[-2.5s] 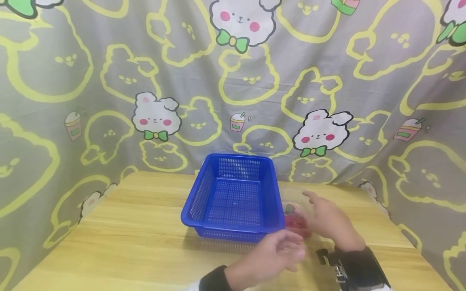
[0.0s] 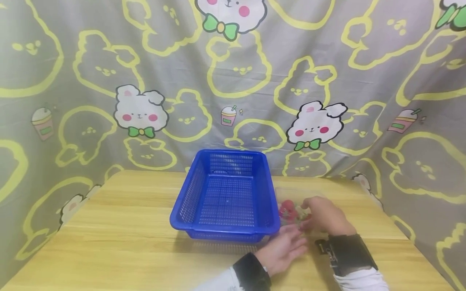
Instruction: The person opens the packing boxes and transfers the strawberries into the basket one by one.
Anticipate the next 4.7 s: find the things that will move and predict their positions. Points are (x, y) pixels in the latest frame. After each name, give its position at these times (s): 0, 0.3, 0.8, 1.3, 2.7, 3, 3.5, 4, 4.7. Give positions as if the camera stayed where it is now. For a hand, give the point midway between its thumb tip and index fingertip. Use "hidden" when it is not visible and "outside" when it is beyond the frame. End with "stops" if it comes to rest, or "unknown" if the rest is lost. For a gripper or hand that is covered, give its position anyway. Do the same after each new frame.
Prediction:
clear plastic clamshell box: (294, 216) (292, 216) (291, 216) (295, 218) (297, 219) (299, 221) (300, 231) stops
left hand: (302, 232) (305, 227) (300, 225) (303, 232) (308, 233) (312, 240) (280, 230) (179, 193) (177, 206)
right hand: (304, 220) (304, 221) (301, 220) (304, 214) (316, 181) (309, 192) (302, 208) (292, 215) (288, 222)

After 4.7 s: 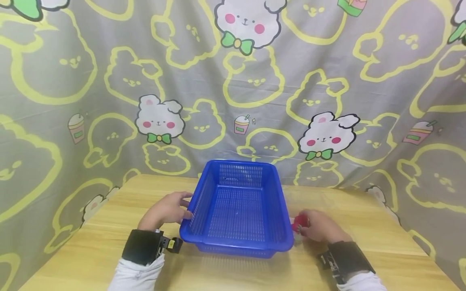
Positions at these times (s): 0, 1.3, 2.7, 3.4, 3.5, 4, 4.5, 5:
red strawberry: (301, 220) (306, 219) (305, 209) (309, 200) (309, 201) (308, 198) (302, 197) (296, 197)
right hand: (299, 229) (302, 224) (304, 210) (309, 202) (310, 201) (309, 198) (302, 198) (297, 199)

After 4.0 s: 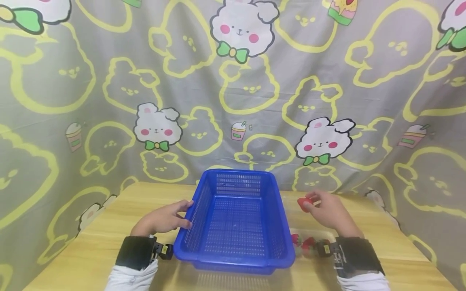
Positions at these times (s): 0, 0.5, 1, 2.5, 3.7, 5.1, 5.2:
red strawberry: (305, 203) (299, 202) (293, 202) (274, 201) (256, 218) (241, 246) (241, 246)
right hand: (306, 203) (299, 203) (294, 203) (274, 203) (256, 219) (271, 212) (276, 212)

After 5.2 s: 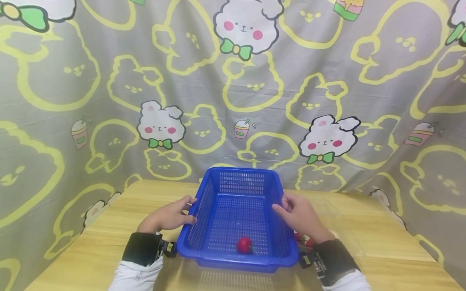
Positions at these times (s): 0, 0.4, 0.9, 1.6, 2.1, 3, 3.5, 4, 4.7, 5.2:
red strawberry: (299, 237) (299, 237) (299, 237) (299, 237) (299, 236) (298, 233) (296, 228) (300, 224) (304, 217) (303, 214)
right hand: (280, 210) (300, 206) (306, 226) (307, 236) (300, 241) (297, 238) (299, 232) (300, 226) (303, 220) (303, 217)

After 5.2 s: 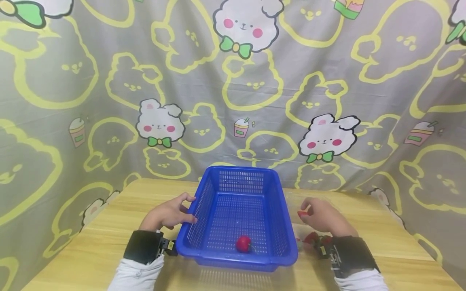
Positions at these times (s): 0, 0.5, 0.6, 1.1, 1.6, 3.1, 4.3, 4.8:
red strawberry: (302, 213) (301, 211) (301, 211) (298, 203) (296, 196) (280, 198) (268, 205) (263, 207)
right hand: (302, 216) (302, 214) (301, 213) (297, 206) (295, 199) (279, 200) (266, 209) (264, 212)

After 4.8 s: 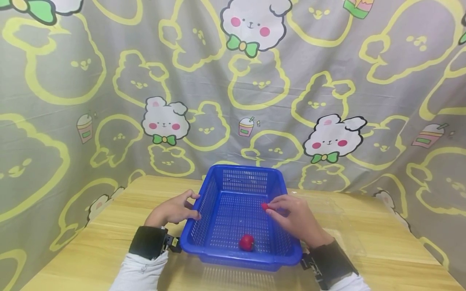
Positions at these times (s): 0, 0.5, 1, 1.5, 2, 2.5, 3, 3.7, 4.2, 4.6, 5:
red strawberry: (267, 207) (262, 251) hidden hidden hidden hidden hidden hidden hidden hidden hidden
red strawberry: (314, 238) (314, 238) (314, 238) (314, 238) (314, 238) (314, 238) (314, 238) (313, 236) (314, 233) (317, 223) (317, 217)
right hand: (267, 211) (271, 209) (287, 203) (305, 205) (319, 221) (323, 234) (310, 235) (314, 235) (314, 235) (314, 229) (314, 222)

